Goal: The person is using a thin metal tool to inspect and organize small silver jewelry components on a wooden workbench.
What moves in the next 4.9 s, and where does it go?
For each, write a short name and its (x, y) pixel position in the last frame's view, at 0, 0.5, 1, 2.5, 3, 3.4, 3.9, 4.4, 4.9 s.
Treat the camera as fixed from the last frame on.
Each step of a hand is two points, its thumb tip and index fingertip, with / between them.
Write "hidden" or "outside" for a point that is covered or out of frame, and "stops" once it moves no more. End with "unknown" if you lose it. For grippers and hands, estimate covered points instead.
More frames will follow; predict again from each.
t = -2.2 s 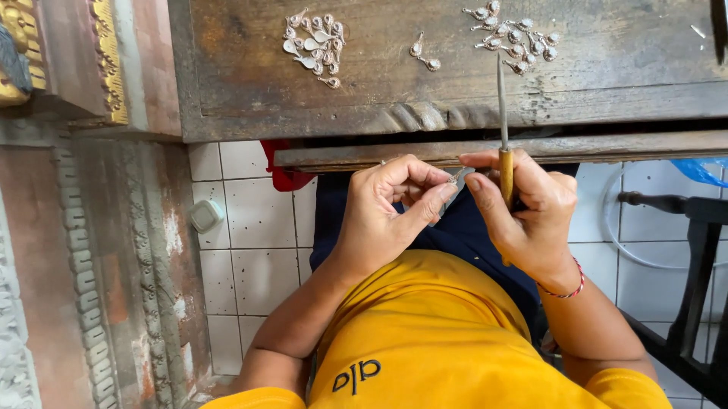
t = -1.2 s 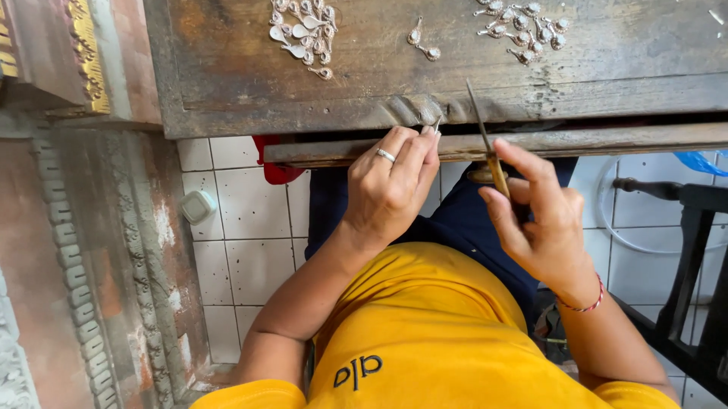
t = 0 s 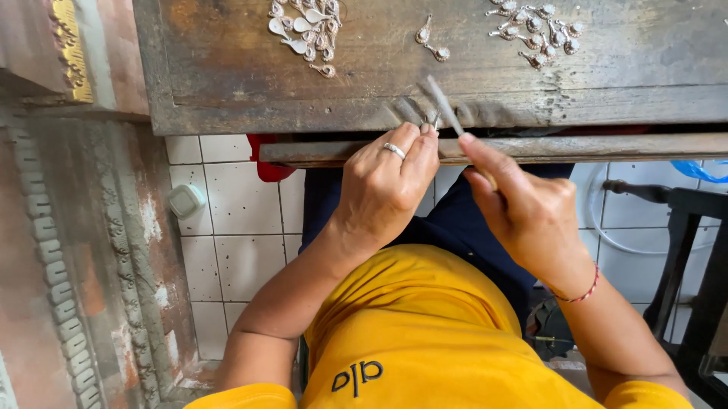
needle file with wooden handle: (469, 143) (471, 172) (462, 157) (463, 159) (473, 178) (476, 175) (553, 132) (548, 156) (535, 163)
small silver teardrop pendant: (433, 126) (436, 135) (433, 127) (433, 131) (431, 122) (430, 121) (441, 150) (469, 182) (464, 168)
left hand: (432, 131)/(429, 143) (435, 140)/(435, 145) (430, 130)/(430, 140) (431, 134)/(428, 148) (422, 134)/(419, 162) (426, 136)/(422, 160) (439, 161)/(431, 169) (461, 189)/(462, 186) (455, 173)/(460, 153)
right hand: (475, 173)/(468, 143) (479, 196)/(467, 167) (472, 173)/(457, 148) (465, 185)/(461, 152) (477, 208)/(474, 172) (479, 205)/(474, 169) (510, 153)/(515, 123) (489, 175)/(490, 168) (477, 174)/(481, 171)

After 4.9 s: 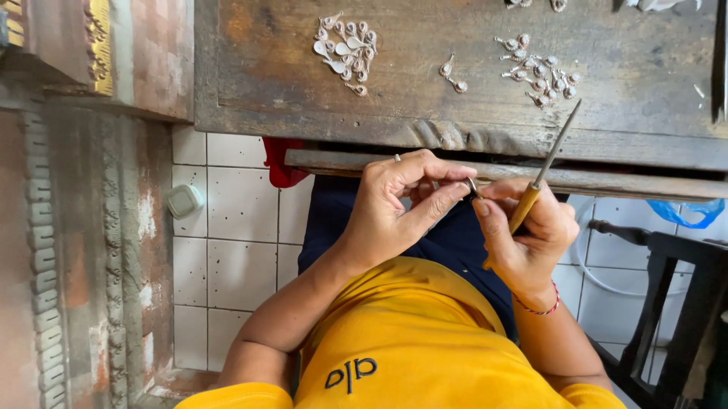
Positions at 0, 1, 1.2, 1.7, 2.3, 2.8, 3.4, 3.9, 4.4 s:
needle file with wooden handle: (533, 189) (532, 182) (512, 187) (479, 203) (468, 208) (468, 190) (474, 182) (491, 180) (498, 167)
small silver teardrop pendant: (472, 186) (468, 184) (463, 184) (447, 152) (452, 152) (450, 152) (449, 148) (450, 143) (459, 152)
left hand: (466, 189)/(472, 172) (464, 188)/(466, 172) (463, 185)/(461, 175) (445, 160)/(440, 156) (449, 156)/(451, 158) (449, 155)/(451, 163) (448, 150)/(443, 177) (444, 152)/(444, 176) (455, 157)/(452, 168)
right hand: (482, 194)/(486, 192) (479, 186)/(484, 182) (466, 190)/(469, 183) (481, 219)/(486, 186) (476, 220)/(466, 193) (471, 204)/(466, 178) (477, 197)/(468, 173) (498, 197)/(484, 171) (502, 182)/(496, 150)

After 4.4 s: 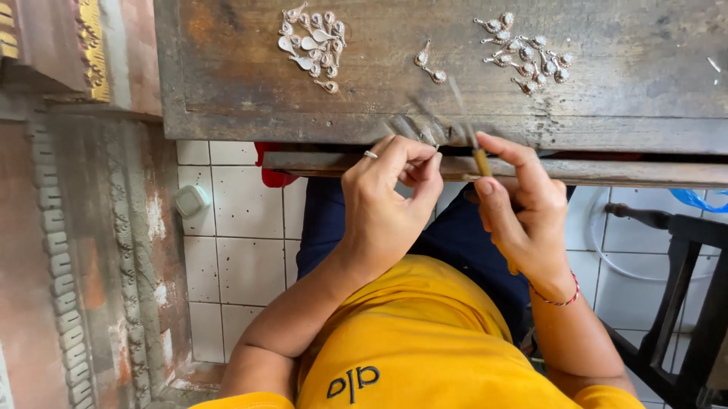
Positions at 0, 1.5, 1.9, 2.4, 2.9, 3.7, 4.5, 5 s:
needle file with wooden handle: (482, 161) (467, 200) (470, 181) (466, 171) (478, 156) (479, 157) (467, 217) (465, 214)
small silver teardrop pendant: (436, 148) (435, 140) (435, 140) (433, 139) (436, 148) (437, 168) (435, 149) (433, 149)
left hand: (432, 154)/(429, 166) (435, 154)/(444, 155) (436, 149)/(444, 151) (435, 152)/(442, 149) (436, 158)/(443, 157) (438, 175)/(444, 179) (429, 154)/(433, 162) (427, 157)/(431, 161)
right hand: (488, 177)/(479, 143) (472, 220)/(457, 188) (474, 201)/(458, 164) (470, 189)/(455, 155) (478, 170)/(477, 128) (459, 166)/(445, 165) (470, 235)/(462, 200) (458, 226)/(445, 192)

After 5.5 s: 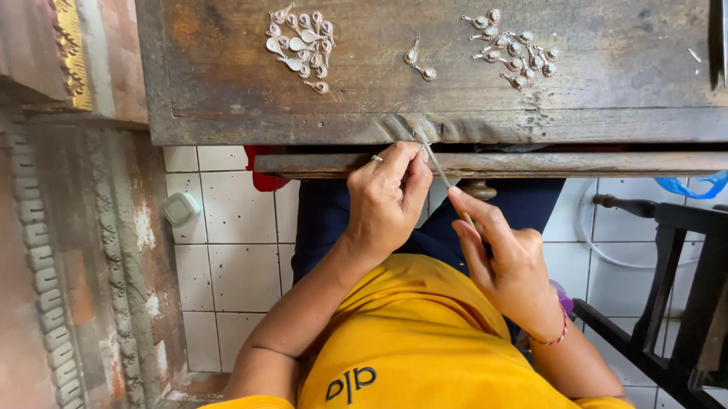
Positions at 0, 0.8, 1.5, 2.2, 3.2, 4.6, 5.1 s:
needle file with wooden handle: (460, 204) (441, 176) (462, 210) (460, 159) (519, 149) (454, 201) (455, 202)
small silver teardrop pendant: (423, 148) (423, 149) (423, 148) (421, 148) (455, 177) (423, 147) (423, 146)
left hand: (420, 152)/(422, 159) (422, 154)/(424, 162) (421, 151)/(423, 160) (420, 151)/(418, 170) (435, 172)/(449, 189) (415, 154)/(416, 167) (417, 152)/(417, 169)
right hand: (456, 228)/(441, 195) (443, 198)/(425, 166) (469, 228)/(458, 199) (465, 176)/(461, 136) (471, 171)/(470, 167) (461, 223)/(444, 190) (459, 228)/(443, 193)

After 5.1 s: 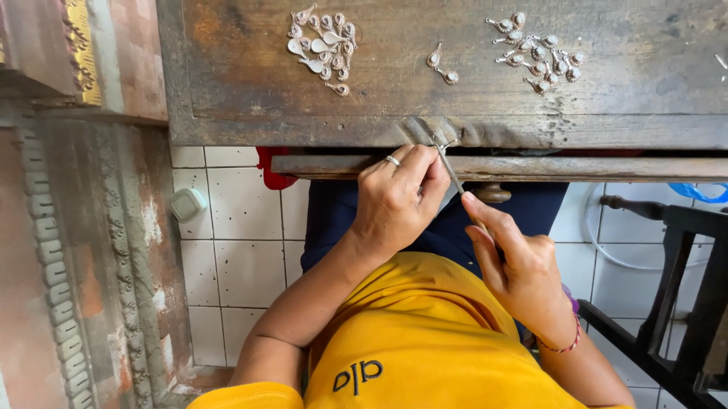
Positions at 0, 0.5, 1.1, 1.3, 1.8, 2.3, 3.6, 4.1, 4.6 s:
needle file with wooden handle: (471, 204) (471, 188) (515, 172) (538, 163) (535, 164) (534, 157) (496, 156) (473, 200) (473, 189)
small silver teardrop pendant: (440, 149) (441, 148) (463, 190) (476, 174) (481, 176) (484, 169) (449, 171) (443, 147) (446, 146)
left hand: (434, 155)/(434, 171) (436, 152)/(430, 174) (461, 197)/(454, 212) (472, 194)/(479, 184) (485, 188)/(483, 169) (492, 178)/(485, 159) (443, 178)/(446, 173) (443, 154)/(444, 160) (443, 152)/(438, 171)
right hand: (474, 231)/(459, 196) (471, 212)/(457, 179) (480, 180)/(478, 175) (499, 172)/(491, 170) (500, 180)/(493, 173) (499, 174)/(490, 167) (462, 170)/(461, 170) (480, 217)/(475, 185) (474, 208)/(466, 179)

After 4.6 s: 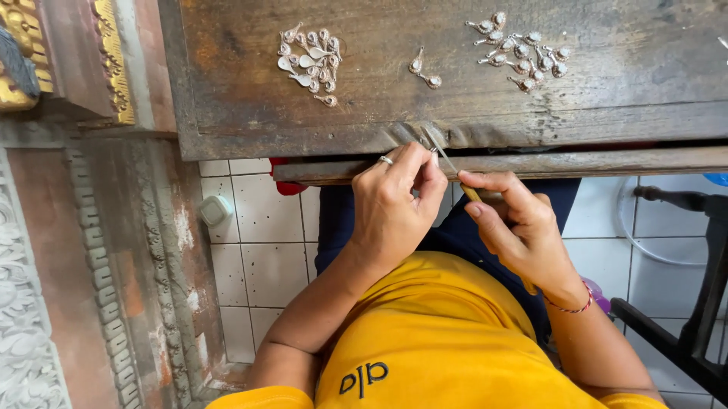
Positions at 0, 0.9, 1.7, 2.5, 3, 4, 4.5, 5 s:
needle file with wooden handle: (469, 190) (458, 174) (553, 107) (626, 38) (629, 38) (627, 16) (634, 3) (629, 5)
small silver teardrop pendant: (433, 150) (431, 149) (435, 141) (410, 42) (425, 62) stops
left hand: (432, 156)/(427, 175) (427, 158)/(425, 178) (433, 158)/(434, 168) (399, 47)/(393, 21) (396, 55)/(380, 67) (300, 56)/(342, 93) (297, 129)/(310, 138) (318, 62)/(351, 49)
right hand: (471, 209)/(462, 180) (460, 188)/(444, 161) (532, 139)/(560, 76) (593, 68)/(634, 12) (598, 70)/(639, 16) (607, 53)/outside (621, 41)/outside (612, 39)/outside

